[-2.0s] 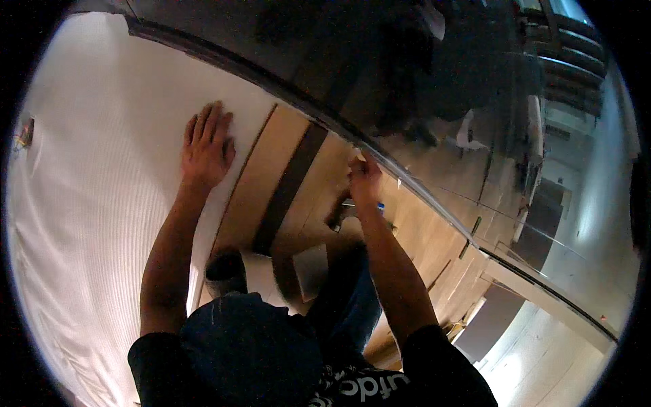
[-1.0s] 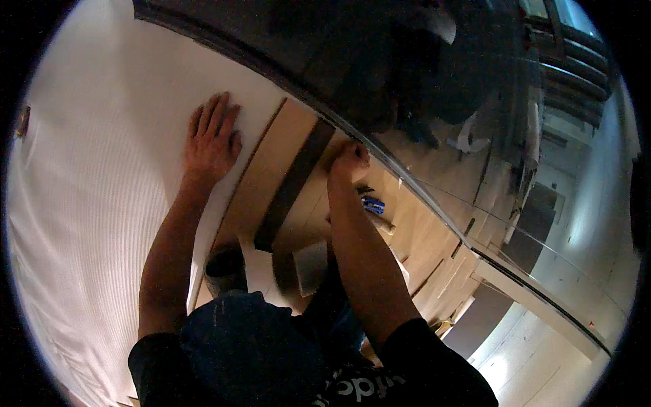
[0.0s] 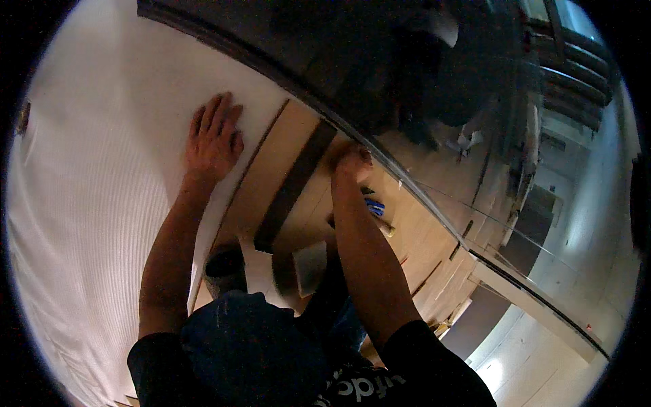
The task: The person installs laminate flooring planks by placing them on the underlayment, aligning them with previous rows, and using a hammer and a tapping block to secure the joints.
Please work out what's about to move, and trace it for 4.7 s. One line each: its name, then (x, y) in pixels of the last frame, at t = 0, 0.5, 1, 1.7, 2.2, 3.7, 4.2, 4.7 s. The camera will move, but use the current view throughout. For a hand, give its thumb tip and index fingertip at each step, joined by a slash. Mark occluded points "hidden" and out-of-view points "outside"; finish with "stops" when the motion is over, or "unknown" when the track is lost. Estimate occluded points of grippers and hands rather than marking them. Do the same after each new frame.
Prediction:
blue utility knife: (373, 207) (373, 207) (373, 207) (373, 218) (390, 173) (378, 160) (373, 154) (378, 167)
left hand: (235, 132)/(237, 106) (232, 133)/(234, 106) (232, 133)/(234, 105) (200, 116)/(205, 85) (190, 111)/(195, 81) (204, 113)/(210, 81) (206, 117)/(210, 88) (204, 117)/(208, 88)
right hand: (356, 145)/(355, 145) (352, 141)/(352, 140) (353, 149)/(352, 148) (366, 221)/(375, 203) (394, 188)/(396, 158) (381, 168)/(383, 147) (374, 163)/(377, 140) (380, 176)/(384, 162)

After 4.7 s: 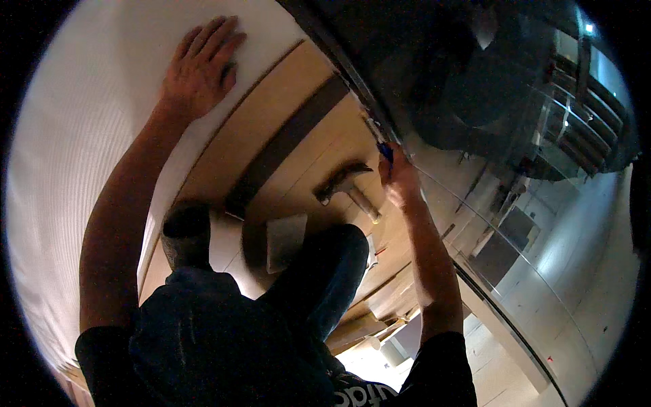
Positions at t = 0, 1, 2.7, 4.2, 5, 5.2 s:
blue utility knife: (384, 149) (334, 172) stops
long cardboard flooring box: (354, 332) (354, 332) (354, 332) (354, 332) (290, 358) (273, 370)
left hand: (228, 61)/(241, 33) (234, 67)/(245, 40) (212, 57)/(231, 29) (277, 330)/(274, 325) (268, 351)/(267, 349) (241, 355)/(239, 353)
right hand: (382, 158)/(388, 145) (377, 127)/(378, 123) (359, 265)/(369, 260) (264, 221)/(267, 210) (270, 214)/(277, 215) (254, 225)/(263, 221)

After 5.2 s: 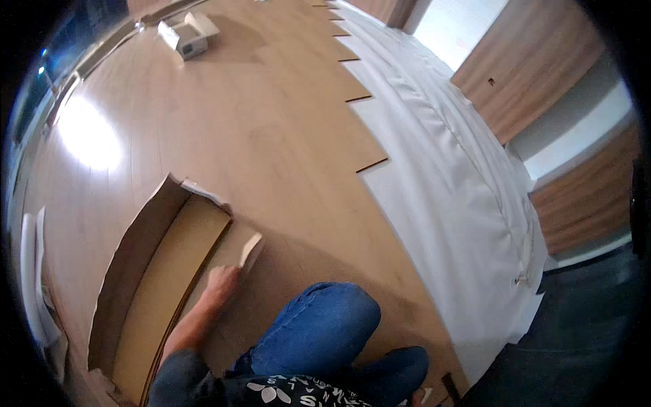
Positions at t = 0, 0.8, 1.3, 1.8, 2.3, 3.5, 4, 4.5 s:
long cardboard flooring box: (163, 290) (251, 250) (319, 190) stops
laminate flooring plank: (165, 290) (259, 259) (268, 262) (273, 245) (385, 228) (404, 245) (401, 248) (420, 268)
left hand: (232, 277)/(232, 275) (262, 239)/(252, 223) (247, 305)/(245, 283) (220, 327)/(217, 308) (274, 307)/(273, 294) (443, 230)/(425, 225) (441, 225)/(425, 225) (426, 218)/(415, 218)
right hand: (414, 378)/(413, 383) (349, 241)/(350, 236) (341, 223)/(348, 215) (347, 188)/(348, 188) (423, 241)/(429, 220) (466, 295)/(466, 302) (465, 299)/(467, 304) (462, 289)/(463, 298)

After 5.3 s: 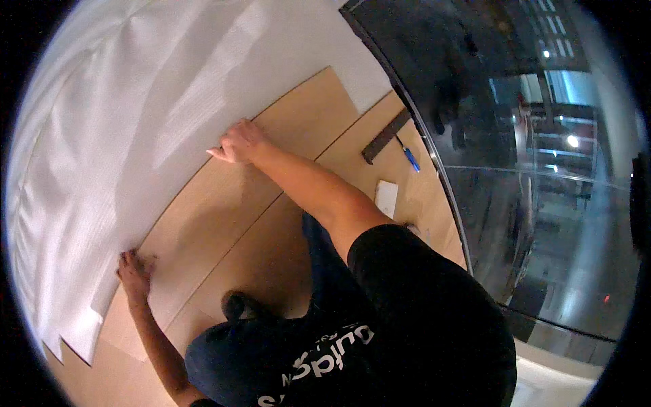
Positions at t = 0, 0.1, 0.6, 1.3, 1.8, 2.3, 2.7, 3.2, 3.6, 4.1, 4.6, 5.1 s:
claw hammer: (411, 228) (411, 228) (411, 228) (411, 228) (411, 228) (411, 228) (411, 228) (405, 234) (412, 220) (287, 152) (73, 232) (80, 248)
white tapping block: (386, 198) (386, 198) (386, 198) (386, 198) (380, 194) (382, 239) (252, 294) (194, 287) (138, 275) (112, 276) (108, 288) (110, 297)
laminate flooring plank: (224, 203) (221, 205) (214, 209) (210, 190) (198, 201) stops
left hand: (149, 262)/(133, 255) (162, 269)/(132, 249) (163, 276)/(132, 253) (157, 273)/(122, 246) (222, 278)/(199, 257) (240, 267)/(218, 241) (204, 282)/(205, 278) (170, 305)/(179, 300) (109, 285)/(108, 278) (91, 272)/(92, 266) stops
right hand: (211, 152)/(232, 144) (208, 151)/(228, 143) (207, 156)/(228, 152) (371, 169)/(387, 157) (364, 206)/(382, 193) (406, 216)/(368, 216) (362, 214)/(345, 221) (396, 236)/(394, 240) (411, 223)/(408, 226) (322, 162)/(328, 148) (90, 189)/(81, 174) (84, 200)/(78, 193)

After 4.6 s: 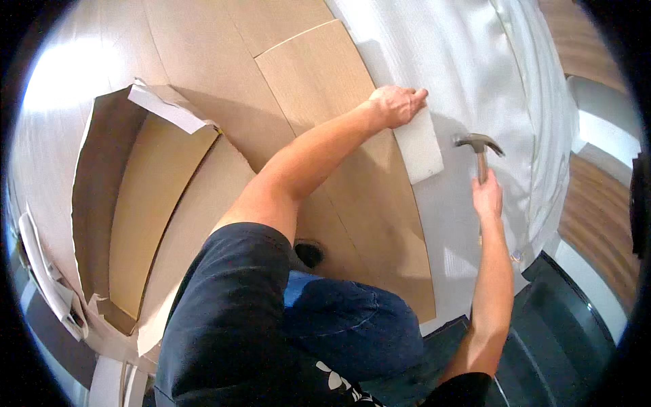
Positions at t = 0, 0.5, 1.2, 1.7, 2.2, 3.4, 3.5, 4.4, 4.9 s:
claw hammer: (480, 156) (461, 137) (474, 162) (492, 247) (473, 271) (429, 271) stops
white tapping block: (418, 143) (413, 142) (420, 158) (440, 259) (434, 268) (425, 276) stops
left hand: (423, 107)/(419, 97) (419, 108)/(416, 101) (419, 127)/(421, 114) (424, 243)/(440, 218) (415, 255)/(435, 230) (319, 78)/(290, 44) (334, 98)/(311, 58) (266, 86)/(243, 54) (266, 78)/(255, 48)
right hand: (479, 181)/(489, 174) (475, 164)/(481, 154) (468, 192)/(474, 181) (493, 265)/(497, 261) (470, 281)/(471, 275) (420, 284)/(429, 277) (421, 285)/(433, 274) stops

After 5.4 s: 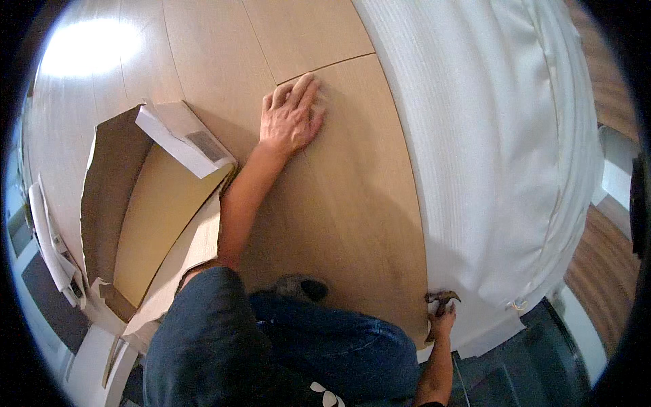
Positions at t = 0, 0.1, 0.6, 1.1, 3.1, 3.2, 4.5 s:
claw hammer: (441, 303) (442, 303) (442, 302) (398, 306) (367, 286) (367, 286) hidden
white tapping block: (436, 307) (437, 307) (439, 306) (410, 299) (375, 297) stops
laminate flooring plank: (366, 198) (366, 198) (366, 198) (366, 198) (375, 213) (375, 212) (370, 219)
left hand: (320, 111)/(319, 81) (312, 115)/(312, 87) (310, 113)/(314, 89) (314, 108)/(314, 79) (344, 201)/(353, 185) (345, 201)/(353, 186) (319, 231)/(319, 214)
right hand: (429, 314)/(442, 305) (429, 314)/(442, 305) (432, 313)/(446, 306) (395, 311)/(409, 304) (428, 267)/(431, 270) (429, 266)/(432, 270) (407, 291)/(419, 288)

